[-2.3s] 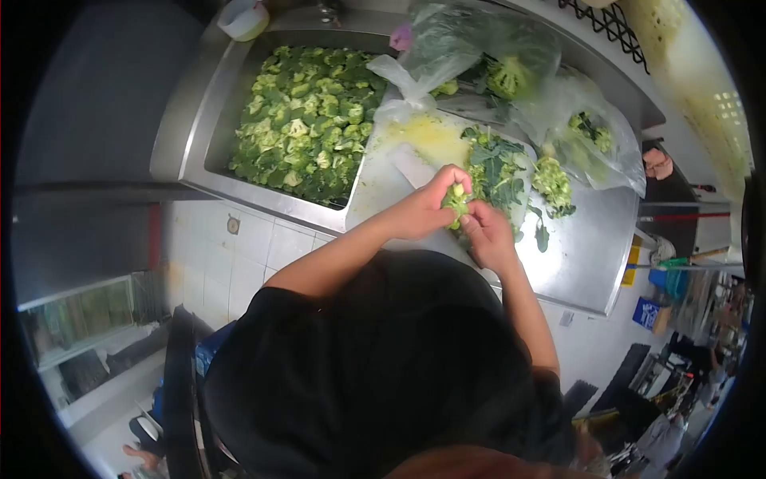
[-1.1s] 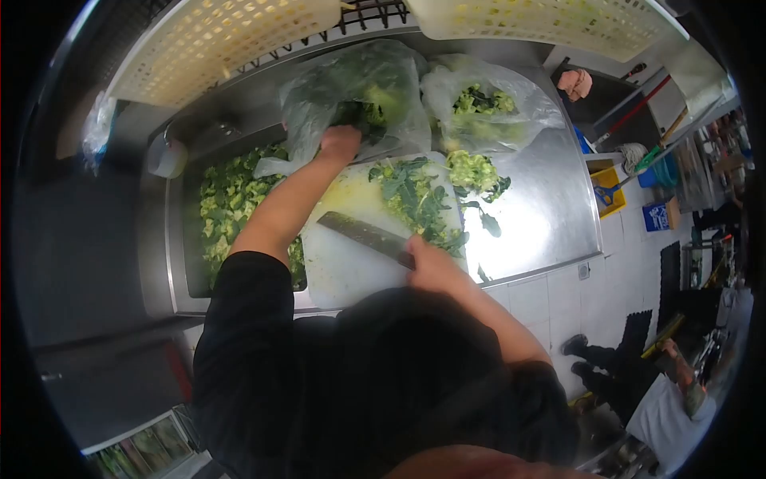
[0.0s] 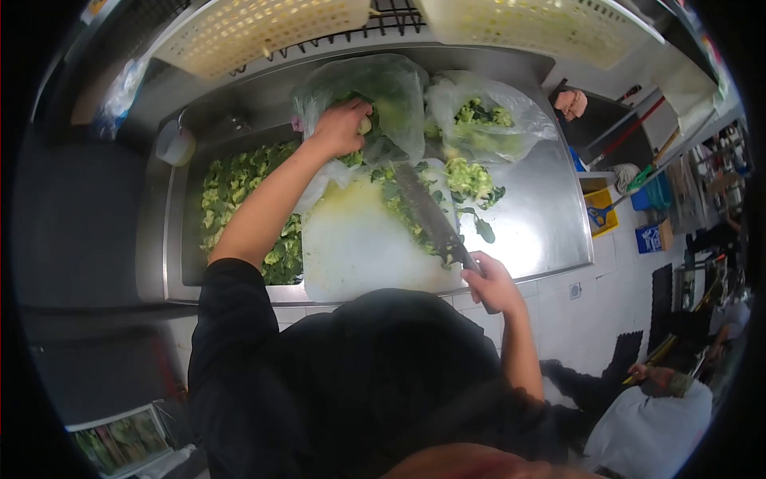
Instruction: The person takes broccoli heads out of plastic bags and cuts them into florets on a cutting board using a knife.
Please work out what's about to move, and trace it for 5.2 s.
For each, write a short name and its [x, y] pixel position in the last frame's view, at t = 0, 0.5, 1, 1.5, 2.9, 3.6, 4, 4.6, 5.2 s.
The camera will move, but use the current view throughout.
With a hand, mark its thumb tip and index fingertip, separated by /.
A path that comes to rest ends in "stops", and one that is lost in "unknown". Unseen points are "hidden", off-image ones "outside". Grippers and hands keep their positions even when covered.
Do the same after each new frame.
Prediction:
large kitchen knife with black handle: [438, 228] [419, 220] [396, 171] [392, 169] [399, 175] [400, 198] [412, 194] [389, 186] [364, 188]
large clear plastic bag of broccoli heads: [361, 108] [361, 107] [353, 117] [349, 115] [350, 113] [349, 129] stops
broccoli head: hidden hidden hidden hidden [349, 147] [368, 188] [365, 200] [367, 222] [358, 210]
left hand: [356, 137]/[365, 113] [326, 131]/[344, 119] [336, 163]/[345, 147] [333, 149]/[312, 132] [326, 144]/[293, 143] [375, 212]/[340, 184] [359, 215]/[348, 194] [365, 233]/[345, 221] [362, 212]/[344, 200]
right hand: [461, 275]/[460, 264] [445, 262]/[444, 253] [418, 205]/[420, 198] [415, 200]/[418, 194] [423, 216]/[425, 207] [428, 237]/[430, 226] [430, 241]/[431, 228] [400, 219]/[405, 208] [376, 222]/[383, 212]

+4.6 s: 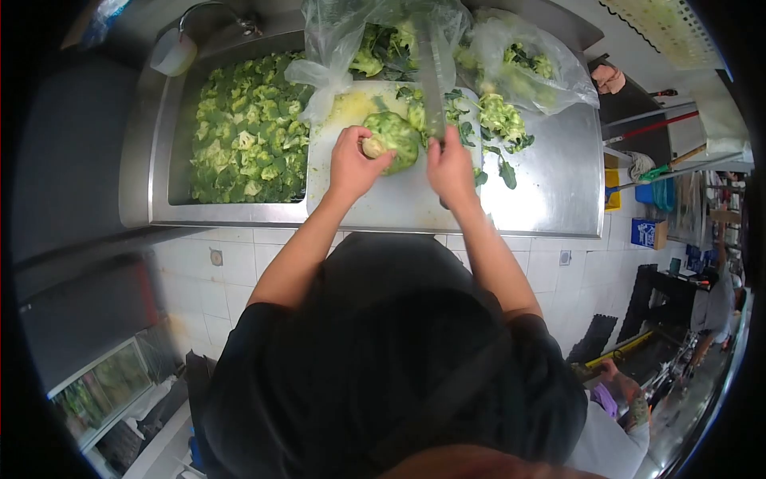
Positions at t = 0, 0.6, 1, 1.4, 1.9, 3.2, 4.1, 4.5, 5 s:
large kitchen knife with black handle: [434, 102] [399, 101] [397, 99] [399, 90] [416, 101] [410, 96] [360, 126] [429, 100] [380, 115]
broccoli head: [389, 141] [383, 126] [384, 132] [380, 123] [385, 136] [382, 151] [368, 157] [369, 152] [375, 152]
left hand: [389, 152]/[368, 136] [390, 128]/[371, 111] [395, 141]/[385, 118] [385, 119]/[364, 117] [378, 140]/[374, 121] [369, 172]/[371, 169] [349, 182]/[367, 165] [352, 163]/[347, 153] [363, 139]/[352, 151]
right hand: [432, 142]/[439, 132] [404, 141]/[412, 132] [404, 142]/[413, 135] [404, 131]/[411, 123] [425, 140]/[431, 130] [426, 140]/[429, 131] [387, 165]/[388, 152] [436, 136]/[436, 126] [400, 151]/[402, 143]

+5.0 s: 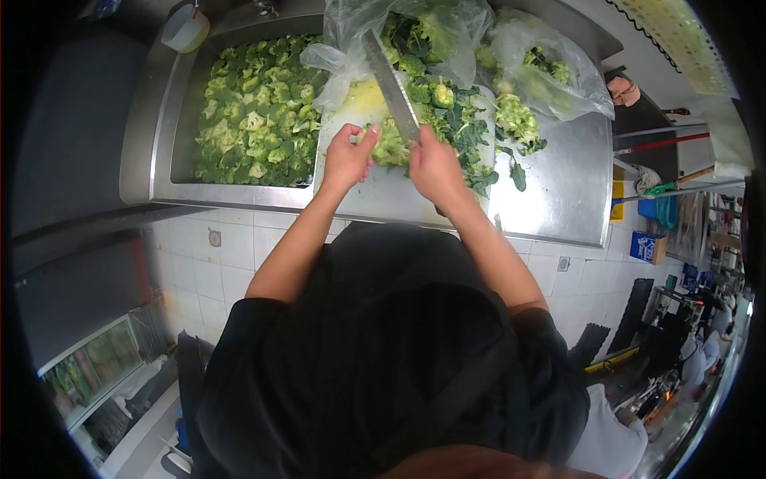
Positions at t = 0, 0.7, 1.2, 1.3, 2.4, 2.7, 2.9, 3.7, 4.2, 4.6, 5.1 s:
large kitchen knife with black handle: [399, 105] [425, 95] [420, 90] [409, 97] [461, 102] [501, 138] [440, 180] [432, 207] [446, 216] [506, 184] [585, 210]
broccoli head: [389, 143] [385, 135] [388, 137] [385, 141] [401, 127] [412, 106] [384, 88] [385, 124] stops
cut broccoli stalk: hidden hidden hidden hidden [375, 173] [375, 173] [375, 173] [375, 173] [375, 173] [399, 172] hidden
left hand: [378, 128]/[366, 140] [374, 140]/[361, 130] [364, 147]/[361, 146] [363, 156]/[355, 147] [391, 144]/[393, 110] [410, 93]/[398, 86] [378, 72]/[359, 73] [357, 105]/[342, 83] [389, 130]/[374, 96] [389, 188]/[391, 155] [537, 78]/[528, 40]
right hand: [416, 144]/[418, 135] [434, 139]/[440, 128] [430, 133]/[435, 126] [424, 146]/[427, 134] [467, 144]/[469, 135] [504, 181]/[502, 173] [475, 208]/[472, 194] [472, 232]/[467, 222] [485, 243]/[483, 229] [529, 229]/[526, 219] [577, 243]/[575, 238]

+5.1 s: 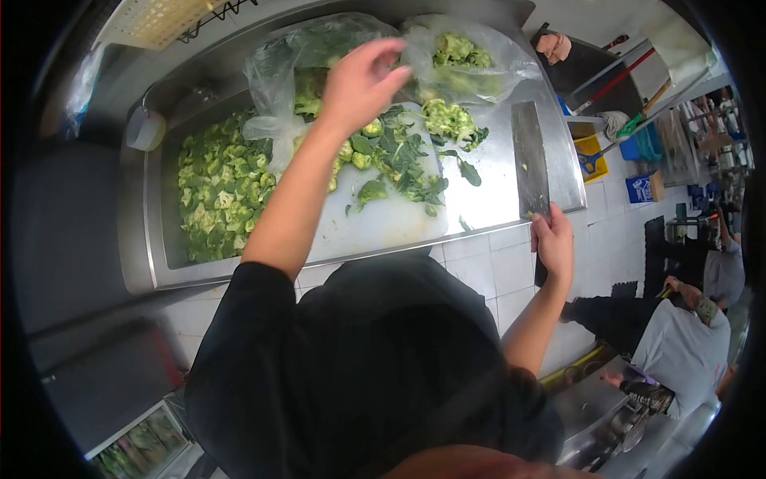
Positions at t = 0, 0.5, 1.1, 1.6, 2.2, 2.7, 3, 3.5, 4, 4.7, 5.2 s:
large kitchen knife with black handle: [533, 180] [372, 195] [341, 197] [357, 200] [342, 203] [338, 198] [343, 211] [346, 177] [432, 148] [440, 143] [415, 177]
broccoli head: [340, 158] [312, 190] [321, 197] [318, 200] [318, 202] [328, 211] [327, 216] hidden hidden hidden hidden
left hand: [411, 80]/[397, 49] [315, 203]/[293, 180] [315, 202]/[309, 199] [309, 204]/[305, 197] [309, 197]/[306, 192] [321, 224]/[313, 217] [323, 229]/[313, 225] [332, 225]/[312, 211] [324, 197]/[312, 191] [276, 177]/[267, 161] [367, 162]/[351, 138]
right hand: [536, 215]/[532, 211] [408, 219]/[410, 213] [372, 226]/[374, 215] [387, 226]/[389, 219] [378, 227]/[379, 216] [371, 227]/[374, 219] [377, 232]/[378, 224] [369, 206]/[371, 196] [441, 179]/[442, 172] [449, 173]/[451, 167] [434, 200]/[438, 193]

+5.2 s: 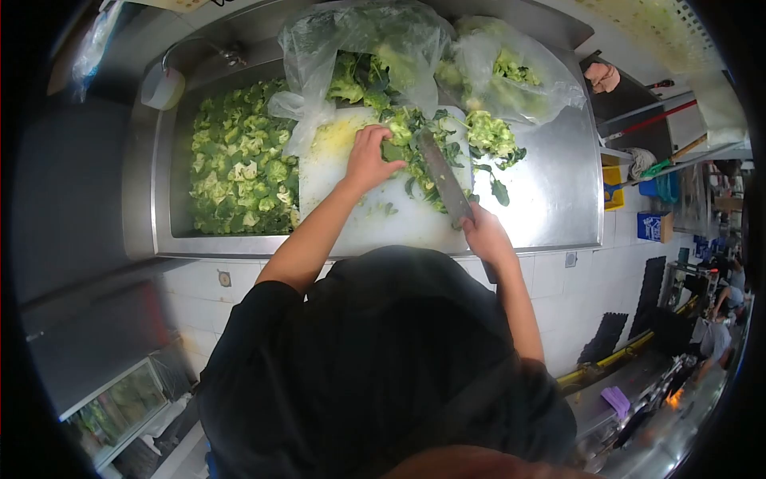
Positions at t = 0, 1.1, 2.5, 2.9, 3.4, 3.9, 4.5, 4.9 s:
large kitchen knife with black handle: [450, 192] [433, 168] [412, 190] [432, 193] [397, 173] [370, 142] [407, 131] [382, 133]
handful of round broccoli florets: [395, 141] [308, 162] hidden hidden hidden hidden hidden hidden
leafy broccoli head: hidden hidden [363, 74] [359, 147] [365, 188] [351, 184] [352, 186] [356, 177]
left hand: [402, 164]/[389, 136] [313, 167]/[305, 155] [340, 80]/[354, 66] [347, 160]/[334, 146] [367, 206]/[363, 173] [356, 193]/[330, 176] [349, 190]/[327, 179] [346, 196]/[330, 175]
right hand: [466, 219]/[470, 212] [450, 193]/[453, 181] [427, 223]/[428, 210] [441, 223]/[446, 211] [412, 211]/[416, 197] [380, 185]/[385, 171] [411, 169]/[415, 156] [392, 175]/[396, 161]

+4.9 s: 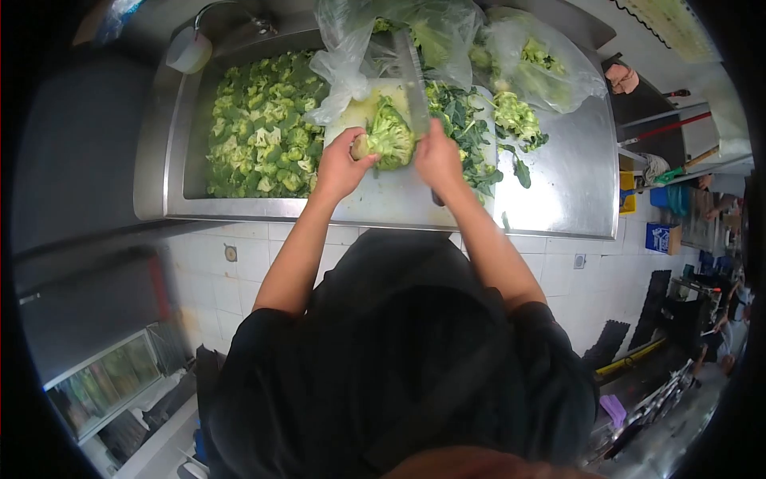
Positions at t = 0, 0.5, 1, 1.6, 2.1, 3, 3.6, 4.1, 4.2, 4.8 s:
large kitchen knife with black handle: [415, 98] [393, 101] [432, 104] [416, 96] [399, 111] [390, 116] [425, 112] [396, 131] [388, 143] [394, 156]
leafy broccoli head: [387, 139] [390, 144] [396, 140] [397, 145] [398, 139] [395, 162] [381, 162] [384, 154] [382, 156] [371, 179]
left hand: [374, 156]/[360, 135] [379, 165]/[387, 137] [386, 160]/[383, 133] [379, 165]/[375, 153] [383, 156]/[378, 146] [375, 181]/[390, 158] [363, 170]/[357, 156] [375, 182]/[366, 160] [374, 180]/[365, 158] [375, 190]/[363, 172]
right hand: [422, 139]/[427, 127] [416, 145]/[417, 131] [447, 142]/[450, 131] [432, 141]/[434, 125] [426, 150]/[427, 136] [416, 164]/[415, 146] [440, 152]/[441, 139] [421, 172]/[422, 158] [416, 185]/[417, 170] [426, 186]/[427, 173]

